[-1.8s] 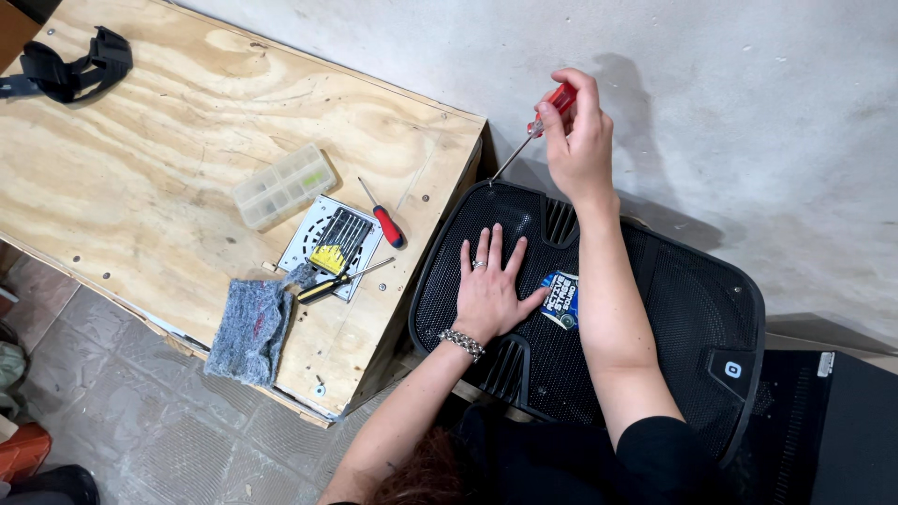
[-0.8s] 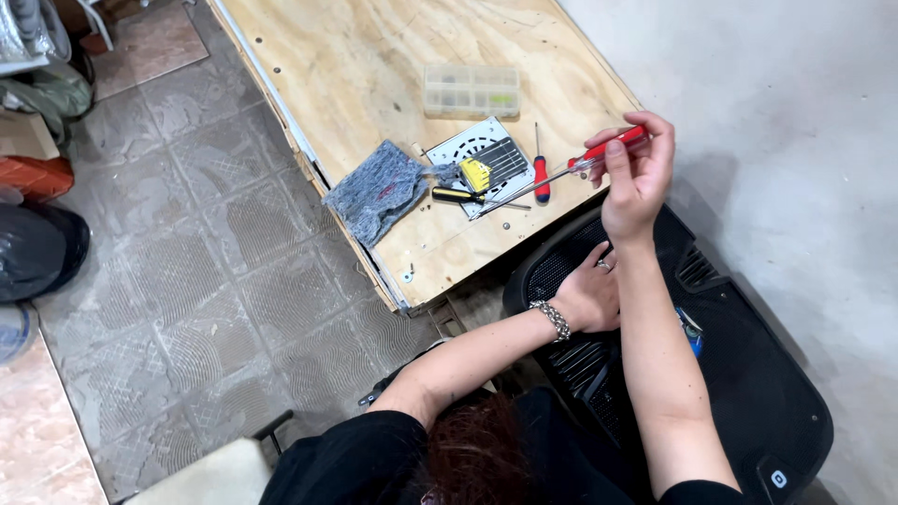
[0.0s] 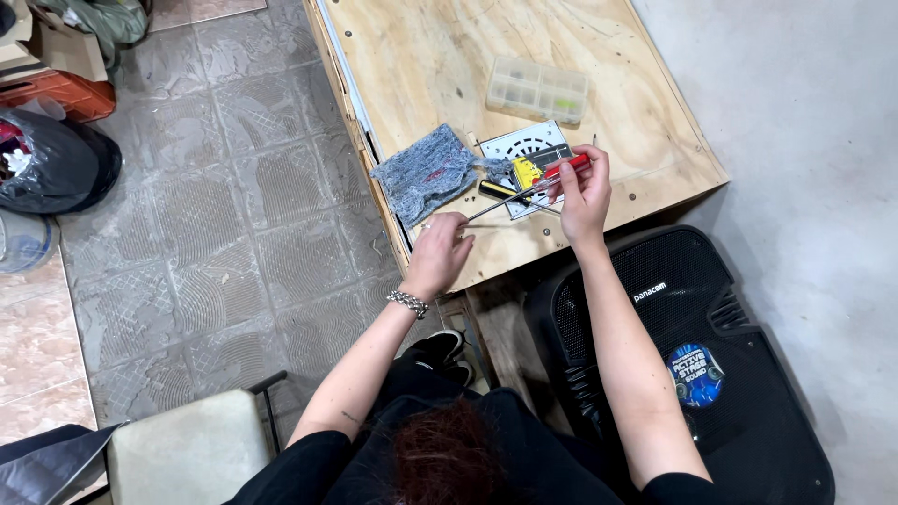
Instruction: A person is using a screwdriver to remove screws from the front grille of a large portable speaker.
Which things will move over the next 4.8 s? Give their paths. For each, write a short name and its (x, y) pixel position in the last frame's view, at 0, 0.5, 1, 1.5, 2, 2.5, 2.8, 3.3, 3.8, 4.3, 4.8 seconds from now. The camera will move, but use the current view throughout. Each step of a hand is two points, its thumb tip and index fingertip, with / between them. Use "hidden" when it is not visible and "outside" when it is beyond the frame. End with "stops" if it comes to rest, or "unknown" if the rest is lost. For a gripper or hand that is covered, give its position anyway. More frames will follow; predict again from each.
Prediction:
long screwdriver with translucent red handle: (540, 182) (548, 179) (658, 196) outside outside outside (895, 361) stops
left hand: (473, 240)/(467, 226) (462, 228)/(463, 217) (522, 245)/(524, 228) (663, 355)/(681, 335) (725, 422)/(740, 378) (727, 415)/(745, 368) stops
right hand: (569, 162)/(575, 151) (578, 158)/(585, 146) (696, 179)/(690, 174) outside outside outside outside outside outside outside outside

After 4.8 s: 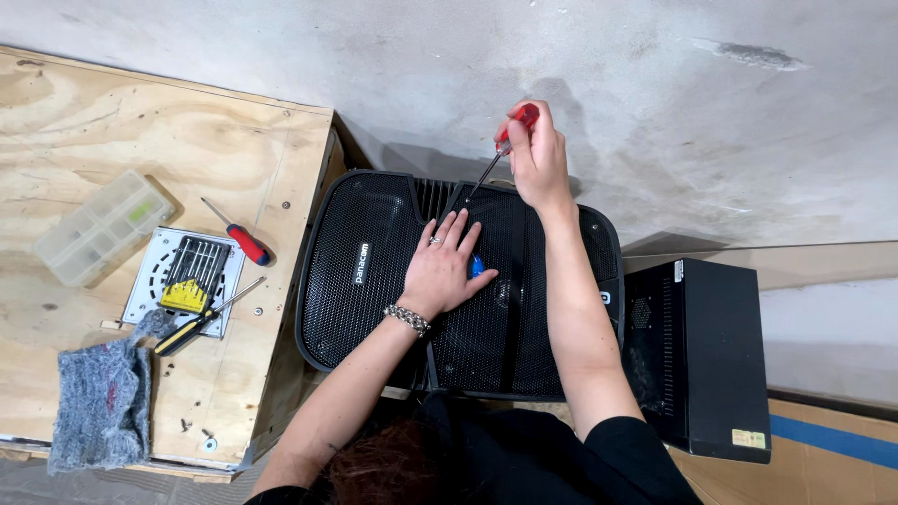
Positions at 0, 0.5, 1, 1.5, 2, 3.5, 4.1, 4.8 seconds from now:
long screwdriver with translucent red handle: (502, 147) (498, 153) (493, 148) (489, 160) (486, 150) (498, 151) (491, 157) (488, 150)
right hand: (514, 119)/(509, 118) (507, 127)/(499, 126) (475, 146)/(492, 123) (482, 162)/(482, 137) (471, 143)/(486, 120) (490, 135)/(508, 110) (478, 146)/(491, 121) (482, 132)/(491, 98)

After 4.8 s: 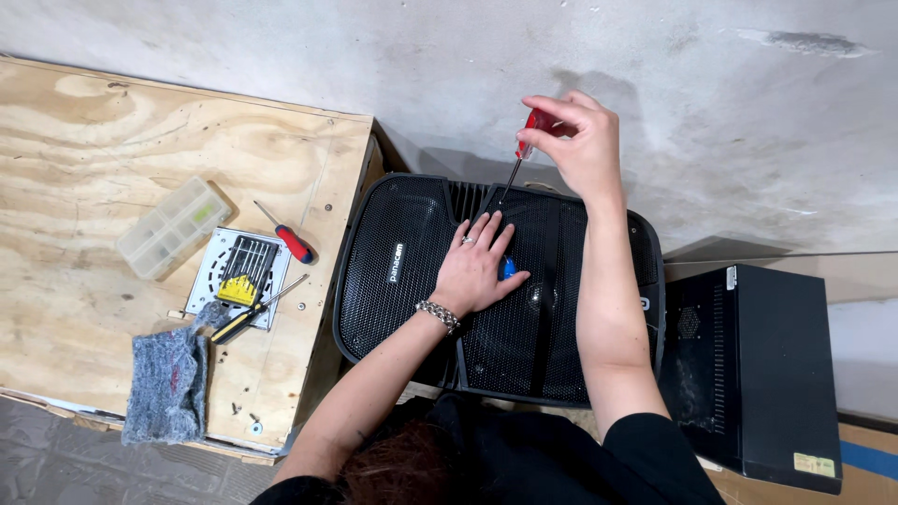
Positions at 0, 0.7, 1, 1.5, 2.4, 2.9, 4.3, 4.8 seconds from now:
right hand: (516, 134)/(525, 100) (516, 131)/(521, 103) (517, 129)/(512, 108) (510, 149)/(508, 123) (489, 135)/(499, 102) (506, 140)/(492, 107) (516, 131)/(519, 102) (538, 113)/(535, 95)

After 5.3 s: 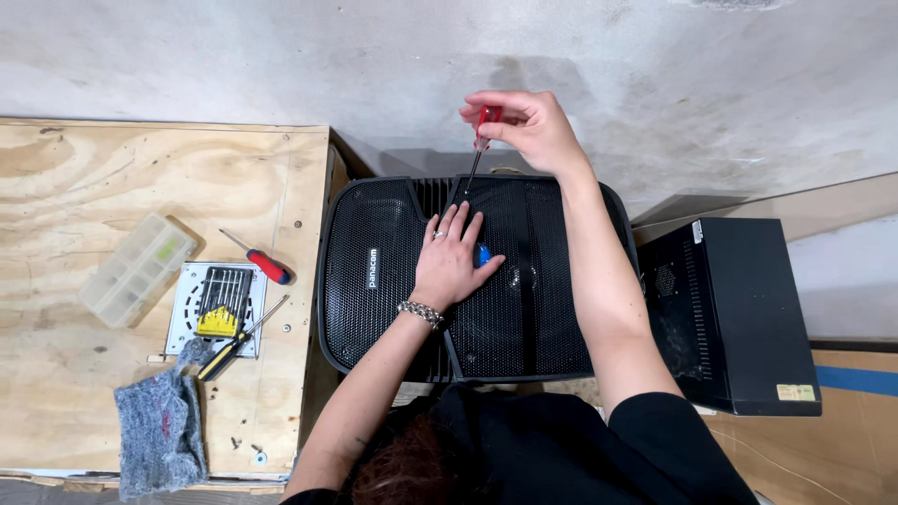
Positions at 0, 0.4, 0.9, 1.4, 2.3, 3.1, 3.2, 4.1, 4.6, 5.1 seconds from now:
left hand: (503, 258)/(479, 213) (503, 259)/(479, 214) (503, 258)/(479, 214) (504, 258)/(479, 214) (505, 262)/(482, 217) (473, 138)/(478, 105) (473, 136)/(478, 102) (482, 126)/(502, 100) (484, 124)/(499, 98) (485, 121)/(485, 90)
right hand: (479, 131)/(467, 102) (470, 123)/(477, 88) (474, 121)/(465, 77) (471, 131)/(476, 97) (461, 135)/(458, 119) (459, 224)/(469, 177) (453, 266)/(465, 211) (451, 273)/(465, 221) stops

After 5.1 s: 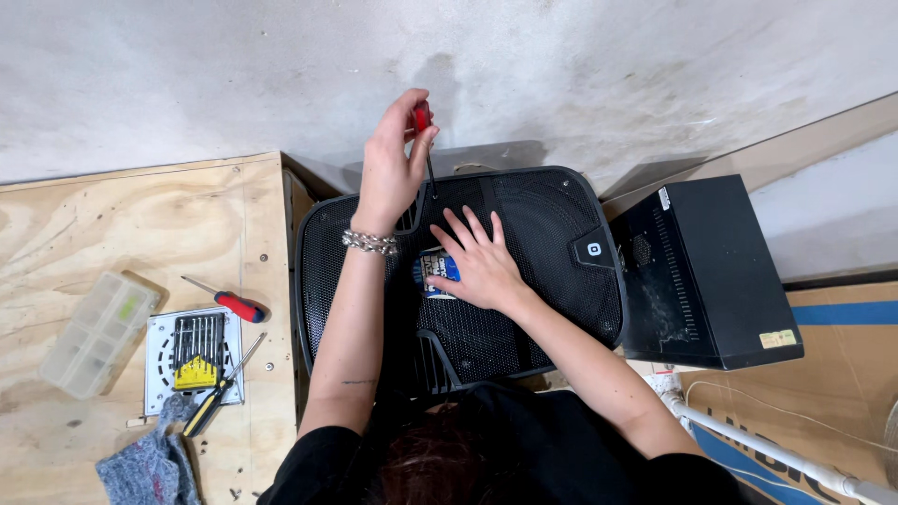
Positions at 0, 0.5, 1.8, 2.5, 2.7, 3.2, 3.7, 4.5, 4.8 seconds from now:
long screwdriver with translucent red handle: (425, 143) (421, 139) (412, 130) (433, 135) (440, 137) (440, 124) (433, 119) (435, 128) (437, 161)
left hand: (432, 127)/(426, 96) (414, 129)/(413, 88) (419, 108)/(404, 86) (423, 123)/(429, 88) (446, 133)/(465, 107) (446, 122)/(455, 96) (440, 121)/(435, 87) (438, 125)/(448, 91) (444, 158)/(468, 136)

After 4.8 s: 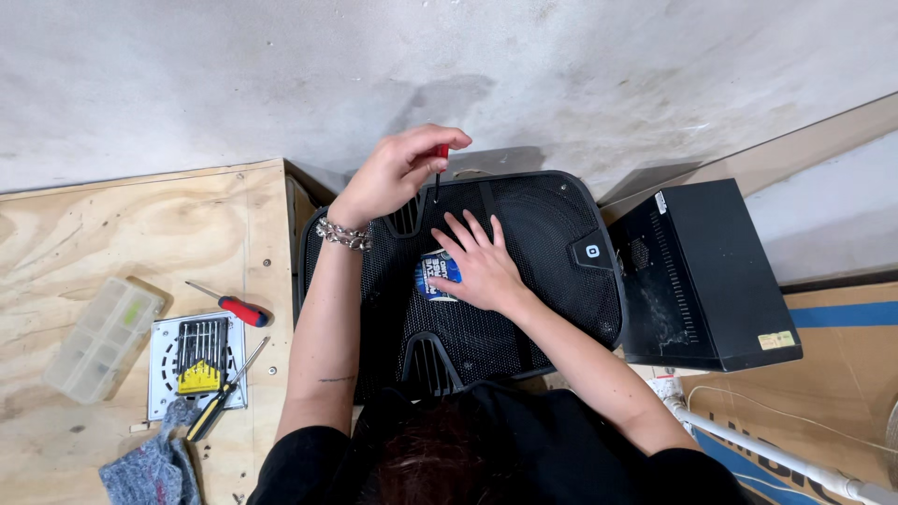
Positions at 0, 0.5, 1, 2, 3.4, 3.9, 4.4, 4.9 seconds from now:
long screwdriver with translucent red handle: (439, 164) (425, 147) (428, 147) (426, 134) (412, 143) (432, 149) (438, 152) (430, 140)
left hand: (446, 162)/(470, 140) (428, 132)/(434, 96) (440, 129)/(436, 96) (428, 126)/(437, 92) (424, 124)/(408, 94) (435, 139)/(442, 103) (446, 141)/(460, 117) (429, 119)/(443, 90)

